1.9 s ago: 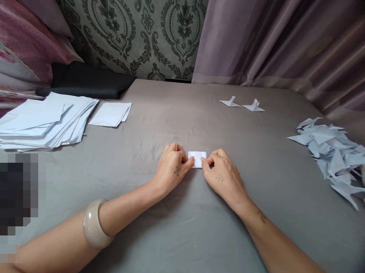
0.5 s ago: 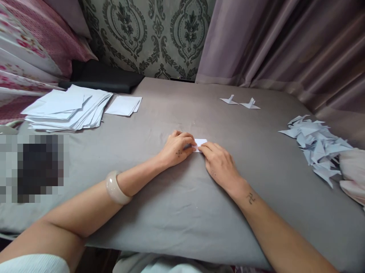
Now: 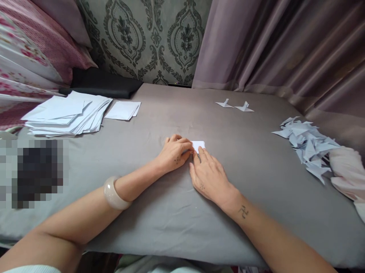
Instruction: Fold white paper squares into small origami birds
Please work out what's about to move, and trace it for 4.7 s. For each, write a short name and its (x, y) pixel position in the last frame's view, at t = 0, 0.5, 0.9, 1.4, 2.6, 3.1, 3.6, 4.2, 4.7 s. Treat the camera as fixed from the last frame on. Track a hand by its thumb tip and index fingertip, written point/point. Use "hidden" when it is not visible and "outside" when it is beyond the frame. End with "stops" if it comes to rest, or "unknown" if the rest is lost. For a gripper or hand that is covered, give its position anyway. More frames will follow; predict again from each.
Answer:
left hand: (191, 152)/(193, 151) (192, 158)/(196, 157) (191, 157)/(190, 161) (197, 147)/(195, 143) (211, 139)/(207, 140) (210, 141)/(207, 143) (210, 143)/(206, 144) (208, 144)/(205, 145) (207, 143)/(203, 145)
right hand: (192, 164)/(195, 151) (197, 163)/(203, 152) (200, 163)/(204, 154) (212, 155)/(207, 157) (202, 149)/(203, 150) (211, 141)/(208, 141) (208, 144)/(209, 145) stops

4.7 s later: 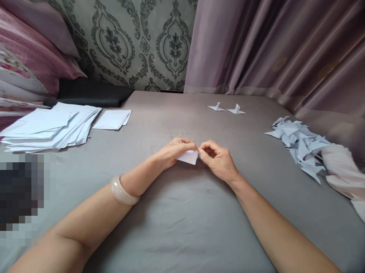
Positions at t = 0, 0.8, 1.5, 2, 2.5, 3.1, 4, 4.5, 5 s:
white paper square: (189, 155) (191, 150) (191, 148) (192, 148) (193, 148) (192, 147) (191, 146) (192, 147) (191, 144)

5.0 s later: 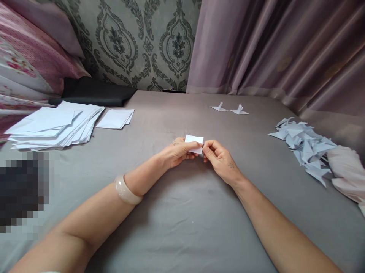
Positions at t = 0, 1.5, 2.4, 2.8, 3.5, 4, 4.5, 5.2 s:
white paper square: (194, 144) (178, 124) (196, 153) (199, 151) (198, 149) (198, 149) (197, 149) (200, 151)
thin white paper strip: hidden (162, 194) (232, 213) stops
left hand: (202, 146)/(200, 146) (178, 124)/(180, 124) (196, 159)/(195, 153) (194, 154)/(192, 159) (192, 148)/(189, 154) (190, 147)/(188, 152) (190, 148)/(188, 153) (188, 152)/(195, 155)
right hand: (203, 147)/(205, 152) (184, 204)/(173, 208) (206, 155)/(199, 154) (205, 156)/(204, 154) (207, 152)/(205, 156) (207, 152)/(206, 155) (205, 151)/(206, 157) (210, 148)/(205, 149)

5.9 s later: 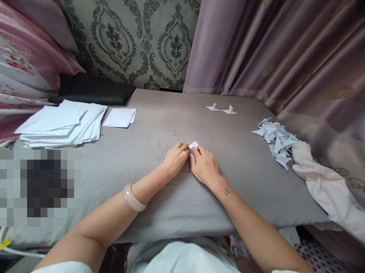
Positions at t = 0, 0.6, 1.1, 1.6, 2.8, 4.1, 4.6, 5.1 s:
white paper square: (193, 146) (194, 146) (195, 146) (198, 141) (188, 139) (190, 141) (185, 140) (187, 139)
left hand: (186, 155)/(186, 157) (188, 155)/(191, 153) (193, 148)/(191, 145) (192, 144)/(193, 144) (186, 140)/(185, 134) (189, 135)/(185, 136) (186, 129)/(181, 132) (187, 130)/(182, 134)

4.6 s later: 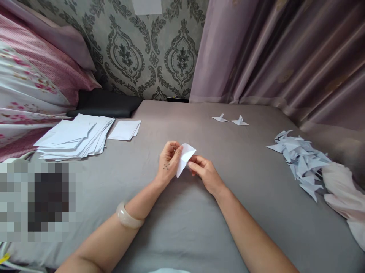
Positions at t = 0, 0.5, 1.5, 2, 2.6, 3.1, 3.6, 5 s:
white paper square: (185, 159) (187, 157) (194, 156) (190, 158) stops
left hand: (185, 147)/(181, 149) (187, 148)/(182, 150) (197, 157)/(193, 151) (183, 153)/(178, 147) (185, 160)/(188, 154) (194, 170)/(192, 170) (194, 170)/(195, 168) (195, 165)/(193, 167)
right hand: (187, 163)/(185, 161) (190, 158)/(188, 159) (195, 155)/(196, 157) (201, 153)/(202, 150) (203, 164)/(194, 164) (209, 171)/(201, 167) (210, 173)/(200, 166) (204, 166)/(203, 168)

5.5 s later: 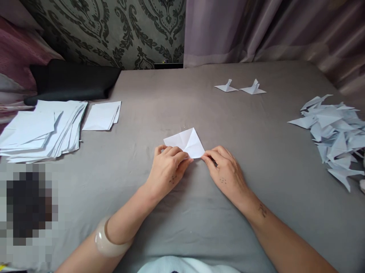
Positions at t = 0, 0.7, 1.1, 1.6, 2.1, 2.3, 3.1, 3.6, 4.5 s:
white paper square: (186, 144) (188, 143) (188, 144) (189, 144) (189, 144) (187, 145) (186, 145) (207, 144) (207, 145)
left hand: (188, 159)/(188, 160) (191, 151)/(186, 154) (191, 151)/(186, 153) (191, 151)/(187, 152) (192, 151)/(187, 152) (188, 151)/(185, 142) (180, 153)/(182, 143) (182, 155)/(189, 148) (192, 159)/(192, 161)
right hand: (205, 157)/(203, 159) (204, 156)/(204, 158) (204, 155)/(203, 158) (207, 156)/(208, 160) (211, 157)/(201, 155) (205, 165)/(194, 160) (193, 167)/(187, 154) (212, 158)/(199, 154) (207, 159)/(206, 160)

